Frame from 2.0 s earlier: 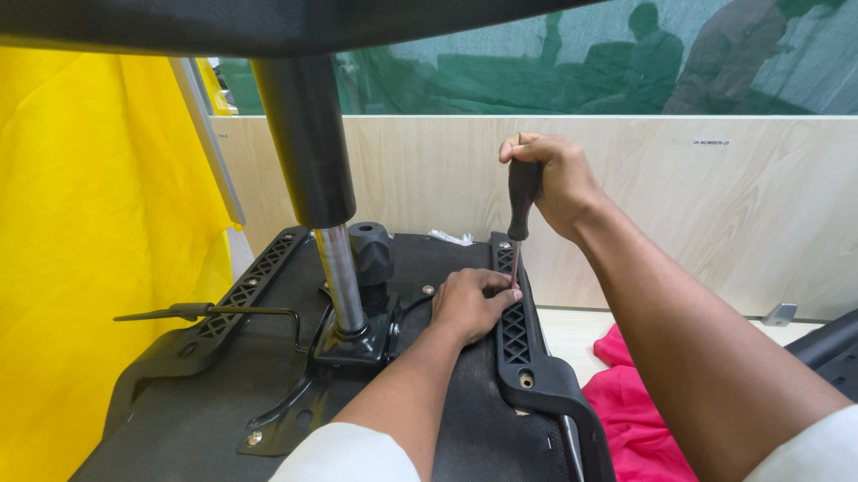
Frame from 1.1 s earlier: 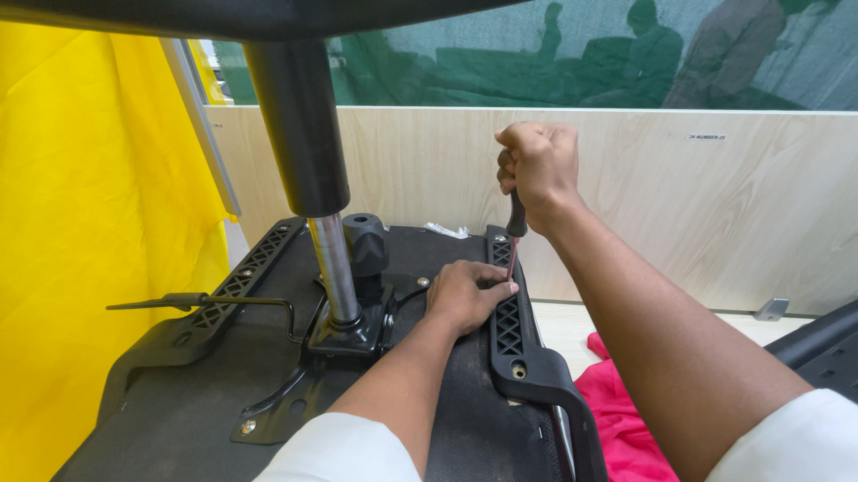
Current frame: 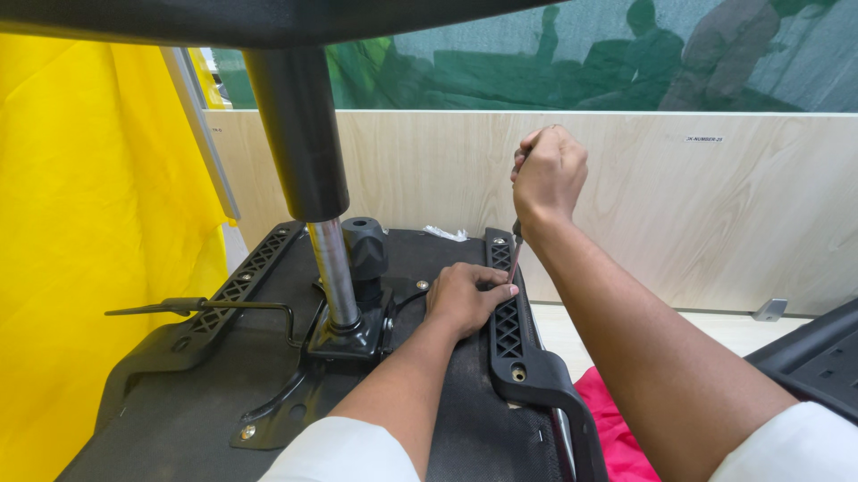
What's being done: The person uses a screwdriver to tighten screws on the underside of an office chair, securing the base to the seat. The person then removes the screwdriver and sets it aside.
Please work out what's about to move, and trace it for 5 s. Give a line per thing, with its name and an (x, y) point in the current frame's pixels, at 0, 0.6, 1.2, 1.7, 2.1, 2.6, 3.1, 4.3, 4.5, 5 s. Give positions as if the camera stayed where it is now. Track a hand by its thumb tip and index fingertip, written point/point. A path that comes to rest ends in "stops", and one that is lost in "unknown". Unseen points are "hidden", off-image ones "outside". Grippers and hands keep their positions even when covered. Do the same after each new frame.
black-handled screwdriver: (517, 226) (509, 218) (515, 215) (521, 219) (502, 216) (509, 225) (522, 219) stops
right hand: (548, 138)/(524, 150) (510, 142)/(505, 157) (523, 129)/(502, 137) (515, 117)/(532, 155) (476, 136)/(492, 158) (501, 139)/(499, 162) (504, 142)/(537, 161) (537, 122)/(532, 160) (520, 130)/(510, 152) (490, 134)/(506, 159)

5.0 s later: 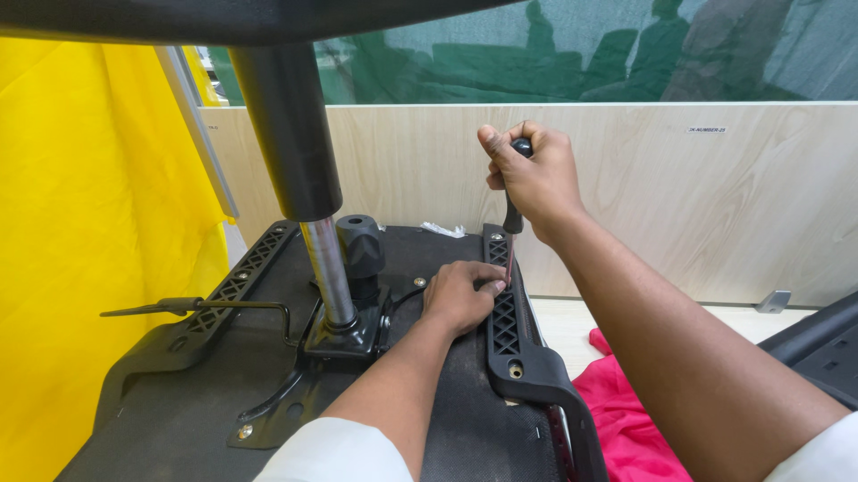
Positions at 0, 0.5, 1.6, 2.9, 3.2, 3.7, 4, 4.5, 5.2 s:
right hand: (481, 130)/(498, 155) (478, 130)/(505, 159) (497, 121)/(496, 158) (503, 117)/(500, 158) (498, 128)/(526, 154) (497, 121)/(499, 146) (524, 112)/(523, 158) (498, 124)/(530, 152) (492, 147)/(482, 139)

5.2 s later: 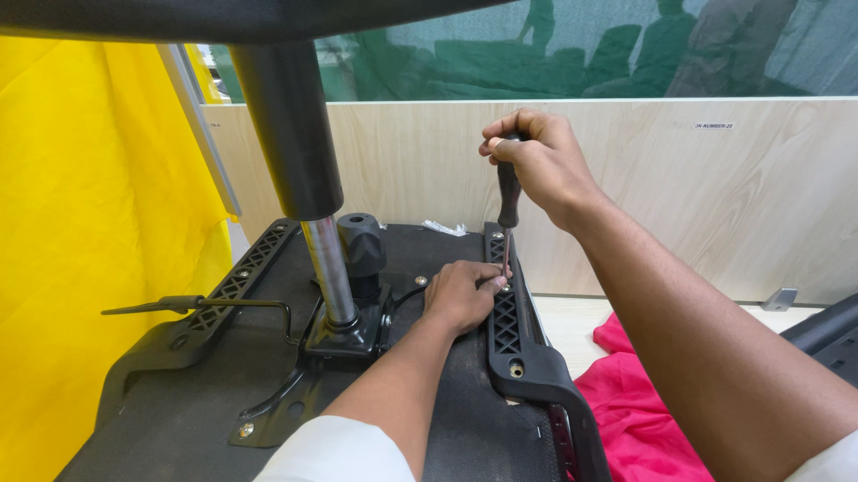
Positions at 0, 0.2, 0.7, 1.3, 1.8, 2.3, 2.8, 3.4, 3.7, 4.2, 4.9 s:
left hand: (501, 280)/(507, 274) (500, 278)/(506, 274) (500, 277)/(506, 271) (460, 278)/(466, 260) (515, 341)/(489, 309) outside outside outside outside outside outside
right hand: (497, 147)/(488, 138) (476, 150)/(485, 141) (479, 128)/(504, 146) (476, 132)/(494, 158) (511, 135)/(521, 144) (512, 132)/(508, 142) (533, 134)/(523, 146) (487, 133)/(495, 156) (495, 131)/(503, 157) (504, 153)/(493, 134) (497, 148)/(491, 124)

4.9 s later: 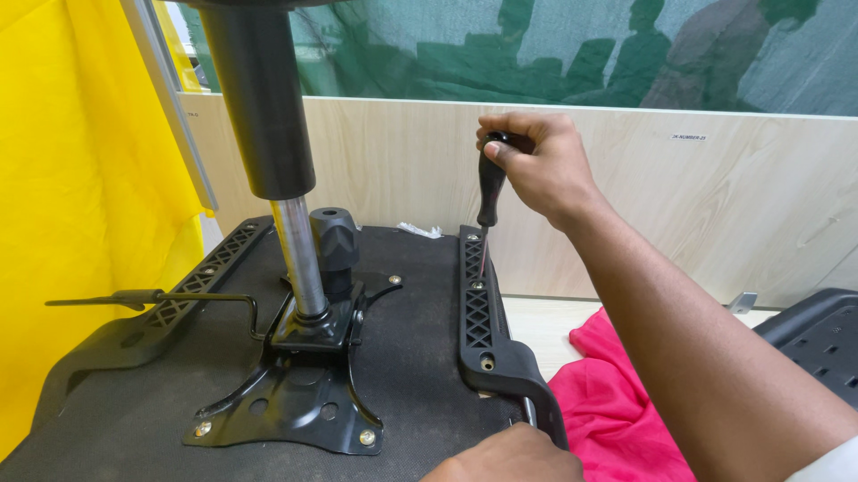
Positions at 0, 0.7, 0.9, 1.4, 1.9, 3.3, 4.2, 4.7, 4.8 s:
black-handled screwdriver: (488, 209) (489, 212) (488, 212) (487, 212) (483, 212) (475, 212) (481, 215) (466, 216) (468, 216)
left hand: outside outside outside (548, 480)/outside (547, 474)/outside (557, 476)/outside (542, 465)/(546, 473) (544, 465)/(543, 474) (545, 466)/(539, 477)
right hand: (483, 140)/(478, 118) (496, 143)/(488, 114) (474, 155)/(485, 134) (481, 150)/(486, 137) (454, 160)/(484, 138) (470, 152)/(460, 132) (489, 159)/(469, 139) (446, 173)/(454, 144) (451, 173)/(459, 148)

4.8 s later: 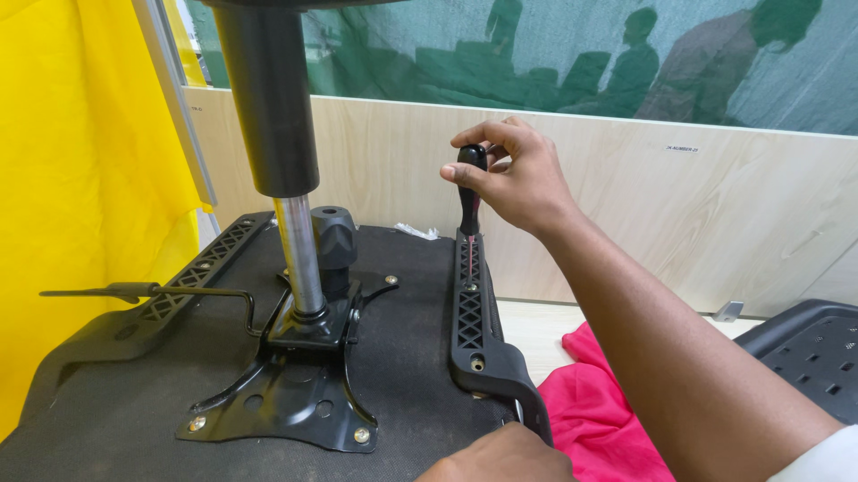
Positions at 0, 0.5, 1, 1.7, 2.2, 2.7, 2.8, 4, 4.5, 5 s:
black-handled screwdriver: (469, 217) (469, 218) (467, 226) (545, 281) hidden hidden hidden (647, 356) (696, 367) (766, 390)
black plastic armrest with lattice bracket: (485, 347) (485, 347) (485, 347) (485, 347) (450, 362) (481, 385) (489, 396) (557, 404) (586, 416) (603, 432)
black office chair: (308, 316) (313, 314) (328, 323) (323, 334) (325, 328) (321, 345) (320, 350) (345, 345) (355, 343) (363, 351)
silver screw: (471, 288) (472, 286) (451, 295) (430, 303) (430, 303) (445, 307) (448, 311) (461, 321) (472, 323) (479, 329)
left hand: (535, 467)/(530, 478) (545, 481)/outside outside outside outside outside outside outside outside outside
right hand: (455, 174)/(463, 150) (452, 188)/(456, 141) (459, 203)/(469, 162) (577, 265)/(570, 270) (418, 358)/(458, 362) (453, 363)/(464, 364) (456, 368)/(465, 368) (472, 386)/(484, 376) (488, 391)/(497, 379) (506, 397)/(510, 386)

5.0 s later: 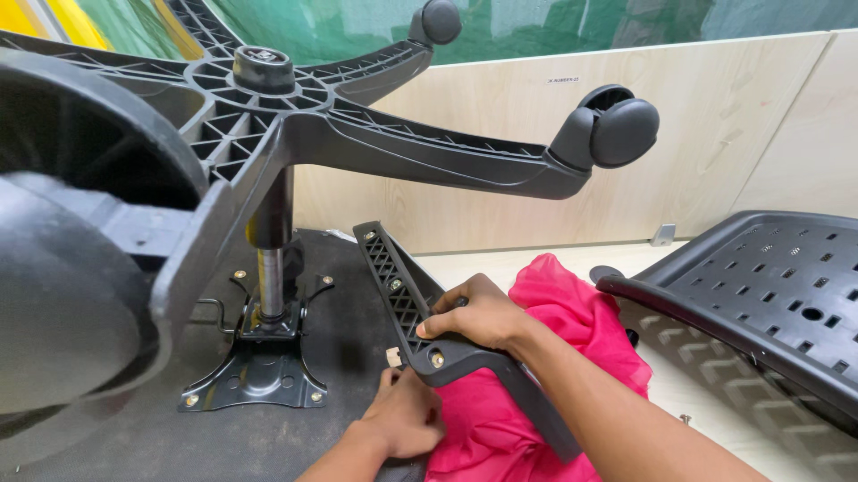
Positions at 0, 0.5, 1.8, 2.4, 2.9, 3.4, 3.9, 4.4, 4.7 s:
black-handled screwdriver: (460, 304) (466, 318) (538, 360) (492, 354) (507, 365) (507, 365) hidden hidden hidden
black plastic armrest with lattice bracket: (442, 345) (446, 359) (404, 326) (427, 354) (467, 347) (471, 343) (546, 369) (530, 356) (514, 342)
silver screw: (395, 284) (392, 298) hidden hidden (438, 262) (478, 251) (571, 291) (553, 283) (532, 273)
left hand: (434, 431)/(424, 430) (353, 300)/(406, 308) (341, 248)/(370, 267) (361, 266)/(394, 284) (434, 269)/(467, 282) (477, 251)/(497, 276) (575, 295)/(584, 307) (556, 293)/(567, 294) (531, 282)/(542, 283)
right hand: (424, 333)/(435, 324) (430, 352)/(435, 339) (563, 400)/(589, 390) (515, 397)/(528, 374) (533, 370)/(541, 354) (505, 263)/(495, 256) (588, 290)/(580, 291) (565, 291)/(562, 283) (545, 284)/(546, 268)

